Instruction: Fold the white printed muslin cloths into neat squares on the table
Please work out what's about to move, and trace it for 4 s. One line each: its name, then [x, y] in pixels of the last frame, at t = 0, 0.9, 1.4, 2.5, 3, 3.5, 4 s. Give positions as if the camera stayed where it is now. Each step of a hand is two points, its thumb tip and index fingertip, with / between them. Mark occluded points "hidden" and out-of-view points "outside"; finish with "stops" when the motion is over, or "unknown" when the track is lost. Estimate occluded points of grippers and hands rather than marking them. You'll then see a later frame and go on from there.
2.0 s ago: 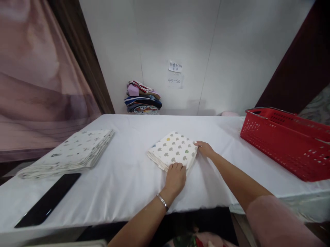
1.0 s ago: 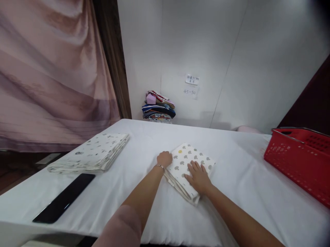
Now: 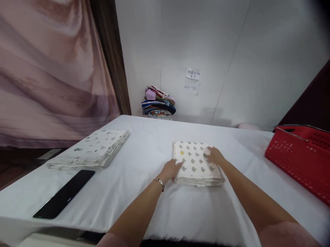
left hand: [181, 163]/[177, 165] [179, 143]/[175, 144] [188, 156]/[183, 149] [190, 176]/[191, 176] [187, 174]/[192, 175] [194, 178]/[196, 177] [194, 177]/[196, 180]
right hand: [208, 153]/[207, 146] [189, 164]/[189, 155] [192, 161]/[193, 152] [209, 179]/[204, 176] stops

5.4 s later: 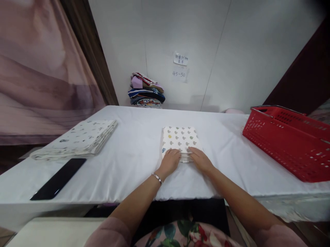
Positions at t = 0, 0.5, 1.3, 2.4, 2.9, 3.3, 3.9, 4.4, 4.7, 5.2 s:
white muslin cloth with repeating grey motifs: [180, 143] [181, 143] [181, 143] [180, 143] [182, 145] [183, 149] stops
left hand: [180, 157]/[182, 157] [175, 158]/[177, 157] [176, 156]/[176, 158] [170, 152]/[171, 153] [169, 154]/[166, 151] [166, 150]/[166, 152] [160, 138]/[162, 137] [159, 137]/[161, 136] [166, 140]/[167, 136] [175, 147]/[177, 144]
right hand: [192, 157]/[187, 154] [194, 157]/[188, 154] [193, 157]/[187, 156] [186, 157]/[185, 150] [198, 147]/[199, 139] [189, 146]/[187, 140] [175, 171]/[173, 156] [176, 170]/[173, 156] [174, 170]/[173, 155] [190, 164]/[186, 159]

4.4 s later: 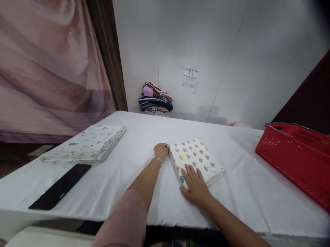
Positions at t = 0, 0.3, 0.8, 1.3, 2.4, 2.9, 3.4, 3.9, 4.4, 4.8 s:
left hand: [166, 147]/[168, 146] [174, 151]/[175, 147] [184, 160]/[185, 157] [184, 161]/[185, 157] [184, 161]/[185, 157] [184, 160]/[186, 157] [184, 160]/[186, 157] [183, 162]/[185, 159] [185, 170]/[178, 162] [179, 161]/[175, 157]
right hand: [184, 187]/[181, 170] [181, 187]/[181, 169] [200, 182]/[196, 176] [225, 165]/[222, 169] [222, 162]/[222, 165] [221, 166]/[221, 168] [222, 164]/[221, 166] [221, 166]/[220, 166] [221, 167]/[218, 168] [219, 169]/[217, 173]

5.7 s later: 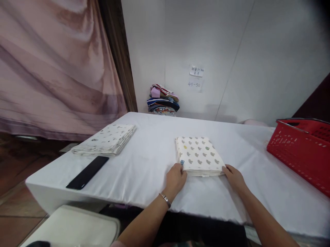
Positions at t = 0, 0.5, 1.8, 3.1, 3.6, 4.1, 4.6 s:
left hand: [182, 173]/[182, 174] [183, 168]/[186, 159] [191, 166]/[189, 158] [186, 147]/[182, 144] [182, 165]/[181, 160] [179, 165]/[179, 163] [180, 164]/[183, 157]
right hand: [223, 167]/[221, 168] [222, 168]/[221, 163] [219, 158]/[222, 155] [218, 161]/[223, 157] [219, 161]/[223, 158] [217, 165]/[223, 158] [217, 165]/[220, 157]

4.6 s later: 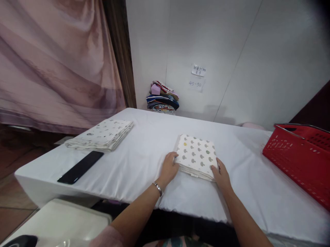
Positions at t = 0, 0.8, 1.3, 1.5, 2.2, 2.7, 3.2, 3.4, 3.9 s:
white muslin cloth with repeating grey motifs: [195, 156] [195, 155] [195, 155] [195, 155] [198, 156] [200, 160] [201, 163] [199, 161] [198, 162]
left hand: [176, 163]/[179, 156] [186, 158]/[186, 151] [184, 155]/[183, 149] [181, 152]/[179, 148] [186, 151]/[180, 150] [190, 155]/[187, 154] [190, 158]/[190, 158] [193, 159]/[190, 156] [197, 164]/[195, 160]
right hand: [213, 166]/[216, 158] [201, 154]/[204, 147] [208, 156]/[211, 150] [209, 159]/[215, 152] [210, 153]/[215, 153] [210, 155]/[211, 155] [212, 155]/[213, 151] [210, 155]/[211, 148] [196, 162]/[200, 151]

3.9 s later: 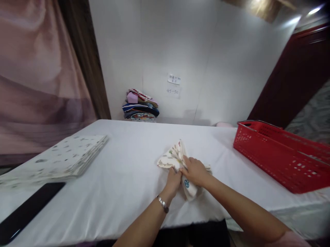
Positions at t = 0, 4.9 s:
white muslin cloth with small scattered prints: [63, 158] [145, 160]
left hand: [182, 170]/[180, 167] [144, 178]/[149, 168]
right hand: [181, 168]/[183, 157] [184, 178]/[182, 175]

